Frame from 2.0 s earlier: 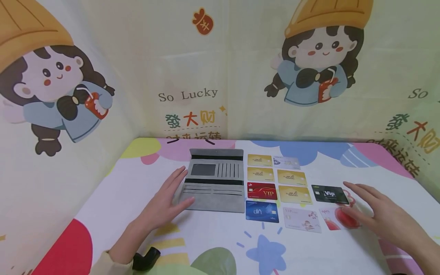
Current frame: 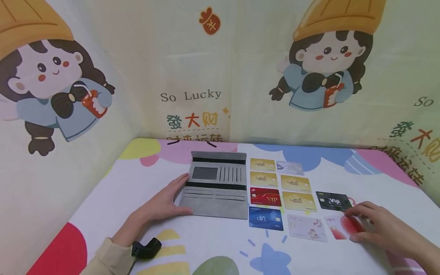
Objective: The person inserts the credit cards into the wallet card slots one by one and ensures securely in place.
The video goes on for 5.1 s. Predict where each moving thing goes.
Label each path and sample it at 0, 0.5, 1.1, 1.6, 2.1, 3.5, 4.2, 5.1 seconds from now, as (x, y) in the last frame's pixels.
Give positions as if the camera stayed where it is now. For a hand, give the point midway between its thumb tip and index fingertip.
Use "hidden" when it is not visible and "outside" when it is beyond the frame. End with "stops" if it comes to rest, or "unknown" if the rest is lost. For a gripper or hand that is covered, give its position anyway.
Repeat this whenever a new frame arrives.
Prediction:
white card with red circles: (345, 228) (347, 227) (347, 227) (349, 227) (348, 229) (306, 197) (284, 191) (257, 184)
right hand: (349, 228) (351, 230) (350, 228) (352, 227) (354, 227) (312, 192) (286, 187) (258, 179)

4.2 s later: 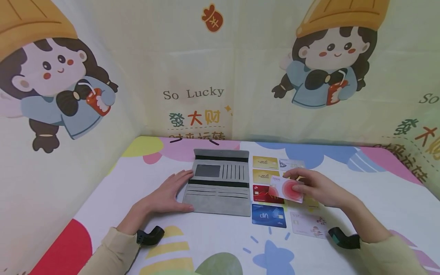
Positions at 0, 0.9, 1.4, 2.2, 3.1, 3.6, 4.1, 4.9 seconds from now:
white card with red circles: (287, 189) (260, 182) (246, 181) (228, 180) (210, 183) (206, 185) (202, 185) (201, 188)
right hand: (288, 185) (261, 177) (248, 177) (229, 175) (209, 178) (204, 179) (200, 180) (201, 186)

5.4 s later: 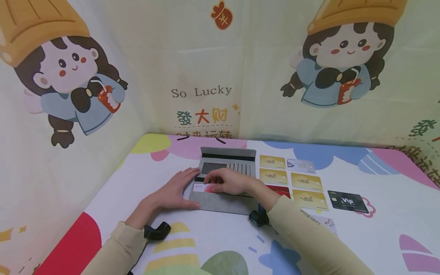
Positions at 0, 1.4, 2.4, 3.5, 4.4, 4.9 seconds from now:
right hand: (206, 189) (205, 190) (206, 193) (206, 188) (240, 181) (270, 188)

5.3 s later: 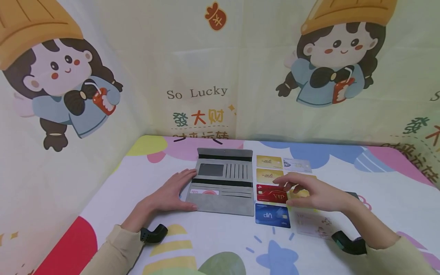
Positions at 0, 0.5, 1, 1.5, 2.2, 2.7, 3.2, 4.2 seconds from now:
pale lilac floral card: (313, 225) (313, 225) (313, 225) (314, 225) (320, 230) (312, 225) (294, 207) (262, 186)
right hand: (282, 194) (299, 211) (310, 222) (312, 227) (316, 219) (307, 208) (293, 192) (261, 177)

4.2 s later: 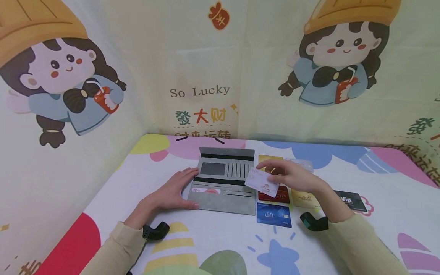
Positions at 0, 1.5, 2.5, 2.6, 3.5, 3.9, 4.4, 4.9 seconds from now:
pale lilac floral card: (263, 182) (212, 175) (207, 180) stops
right hand: (263, 176) (211, 169) (205, 174) stops

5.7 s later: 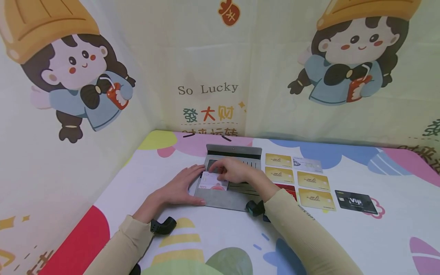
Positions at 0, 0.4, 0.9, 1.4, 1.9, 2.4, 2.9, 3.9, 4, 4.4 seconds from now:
right hand: (213, 177) (212, 180) (213, 178) (211, 181) (210, 182) (210, 183) (210, 183) (225, 178) (228, 177) (242, 176)

